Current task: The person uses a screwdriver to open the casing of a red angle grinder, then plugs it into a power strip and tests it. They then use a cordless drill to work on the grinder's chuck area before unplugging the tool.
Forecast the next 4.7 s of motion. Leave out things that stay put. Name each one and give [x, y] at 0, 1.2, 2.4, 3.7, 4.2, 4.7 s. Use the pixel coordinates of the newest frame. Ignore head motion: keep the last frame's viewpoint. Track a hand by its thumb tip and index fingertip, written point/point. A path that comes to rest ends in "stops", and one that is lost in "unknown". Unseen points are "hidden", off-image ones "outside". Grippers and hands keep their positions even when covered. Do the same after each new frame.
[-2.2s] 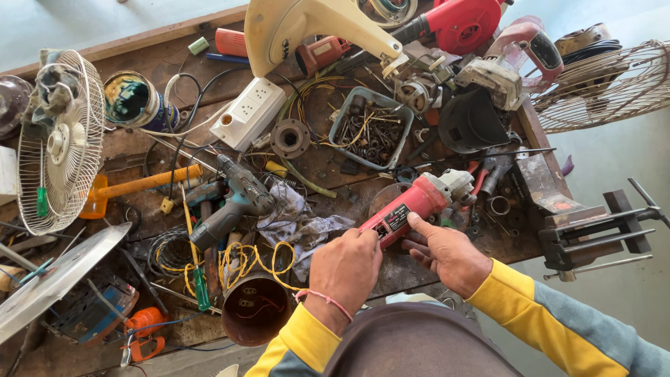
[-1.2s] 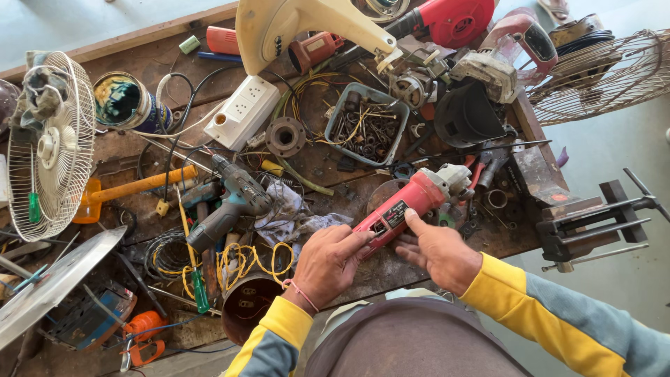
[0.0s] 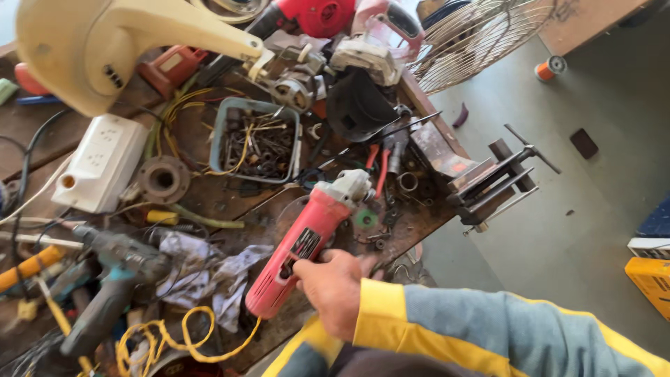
red angle grinder: [306, 239] [321, 235] [341, 224] [337, 217] [334, 221] [339, 224]
thin metal screwdriver: hidden [411, 213] [308, 271] [293, 246] [280, 250] [298, 272]
left hand: [381, 278]/[374, 269] [408, 210]/[396, 201] [320, 272]/[310, 265] [313, 257]/[296, 255] [304, 259]/[295, 251] [336, 288]/[303, 261]
right hand: [295, 267]/[297, 268] [312, 262]/[325, 258] [325, 258]/[329, 252] [316, 255]/[317, 252] [328, 243]/[329, 244] [344, 214]/[346, 214]

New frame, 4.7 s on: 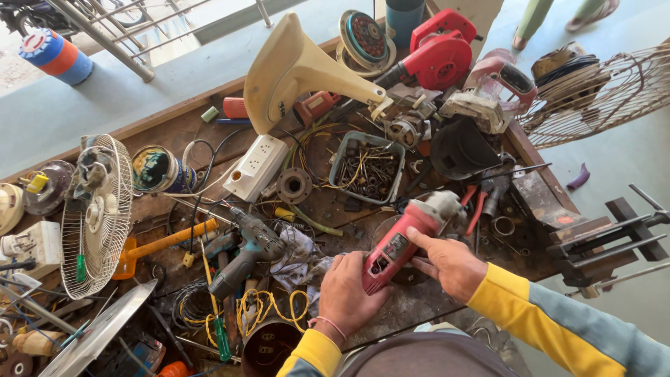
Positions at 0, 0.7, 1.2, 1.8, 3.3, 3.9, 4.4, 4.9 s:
red angle grinder: [404, 238] [413, 275] [407, 287] [425, 270] [415, 286] [411, 293] [392, 292] [361, 303]
thin metal screwdriver: [360, 268] [374, 299] [335, 277] hidden hidden hidden hidden hidden
grey and teal cordless drill: [251, 245] [251, 245] [251, 245] [235, 244] [162, 237] [165, 219] stops
thin black power wire: hidden hidden hidden hidden hidden [145, 183] [221, 175] [221, 163]
left hand: [390, 290]/[367, 259] [400, 337]/[374, 309] [349, 276]/[347, 279] [234, 268]/[221, 254] [203, 228]/[205, 230] [162, 188]/[164, 192] [224, 178]/[220, 176] [220, 166]/[211, 165]
right hand: [410, 231]/[413, 234] [411, 238]/[418, 234] [401, 253]/[407, 257] [404, 259]/[412, 256] [408, 261]/[419, 262] [410, 263]/[420, 267] [400, 257]/[403, 265] [370, 268]/[374, 277]

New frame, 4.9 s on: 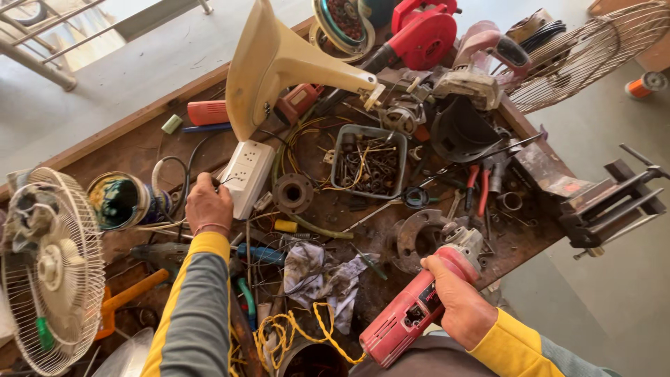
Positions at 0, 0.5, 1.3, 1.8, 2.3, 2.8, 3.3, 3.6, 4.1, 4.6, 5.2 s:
thin black power wire: [224, 181] [238, 178] [243, 178] [243, 177] [234, 179] [222, 204] [230, 208] [226, 175] [241, 169] [236, 177] [230, 188]
left hand: [223, 185]/[213, 185] [236, 183]/[228, 182] [237, 177]/[235, 177] [239, 179]/[235, 177] [234, 181]/[229, 181] [228, 203]/[220, 209] [236, 212]/[227, 209] [231, 176]/[227, 181] [244, 171]/[237, 171] [238, 171]/[241, 172] [353, 333]/[342, 323]

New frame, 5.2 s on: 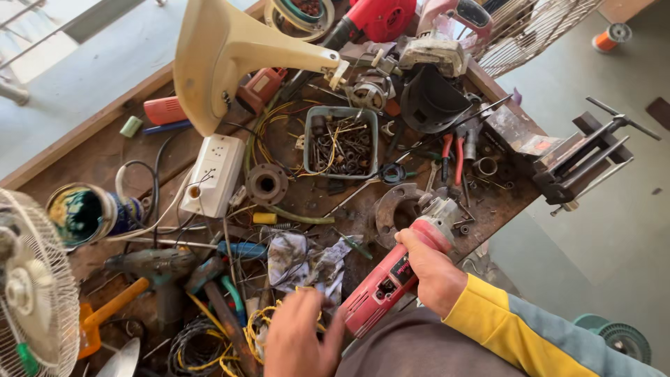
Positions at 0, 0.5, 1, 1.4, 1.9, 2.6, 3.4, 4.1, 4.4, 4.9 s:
red angle grinder: [398, 270] [398, 272] [399, 275] [399, 277] [400, 279] [401, 278] [405, 280] [414, 279] stops
left hand: [339, 316]/[326, 307] [364, 357]/[342, 325] [368, 349]/[352, 340] [367, 353]/[350, 339] [356, 353]/[350, 336] [355, 348]/[348, 338] [392, 361]/[366, 333] [397, 364]/[372, 335] [397, 364]/[372, 335] [397, 363]/[368, 326]
right hand: [399, 235]/[400, 244] [399, 234]/[403, 244] [399, 237]/[403, 247] [399, 240]/[405, 249] [401, 242]/[404, 251] [401, 242]/[404, 252] [403, 241]/[407, 246] [410, 241]/[415, 246] [409, 241]/[415, 247] [405, 232]/[410, 231]

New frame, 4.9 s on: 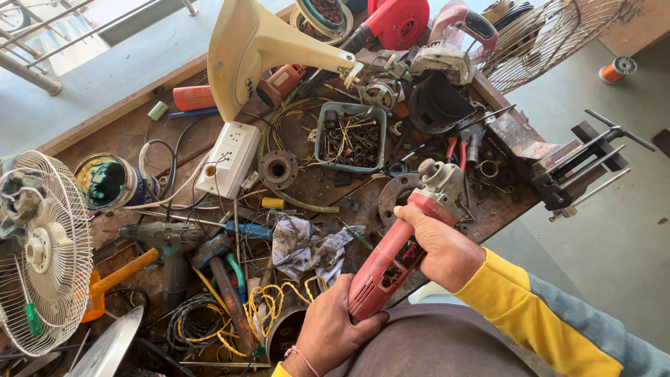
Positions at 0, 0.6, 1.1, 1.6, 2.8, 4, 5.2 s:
red angle grinder: [403, 246] [403, 247] [403, 247] [402, 246] [404, 231] stops
left hand: [386, 320]/[360, 289] [386, 319]/[362, 291] [385, 317]/[359, 289] [385, 316]/[359, 286] [388, 310]/[373, 281] [365, 296]/[340, 258] [378, 294]/[350, 258]
right hand: [400, 207]/[404, 209] [400, 208]/[407, 210] [401, 207]/[406, 209] [399, 207]/[406, 209] [395, 194]/[401, 201] [406, 203]/[405, 210] [408, 206]/[420, 199]

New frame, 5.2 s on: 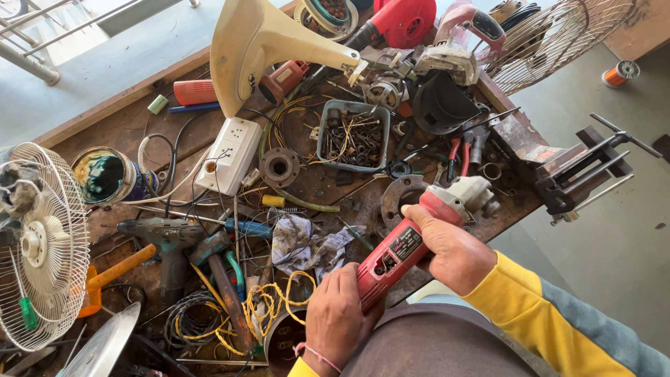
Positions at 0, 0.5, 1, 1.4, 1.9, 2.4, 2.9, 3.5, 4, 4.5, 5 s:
red angle grinder: [410, 241] [400, 243] [397, 251] stops
left hand: [383, 299]/[355, 263] [358, 304]/[377, 300] [338, 290]/[371, 311] [342, 287]/[373, 310] [345, 287]/[380, 303] [346, 286]/[382, 303] [349, 288]/[383, 306] [351, 289]/[383, 308] stops
right hand: [414, 211]/[426, 204] [405, 202]/[405, 206] [399, 203]/[401, 211] [400, 208]/[405, 213] stops

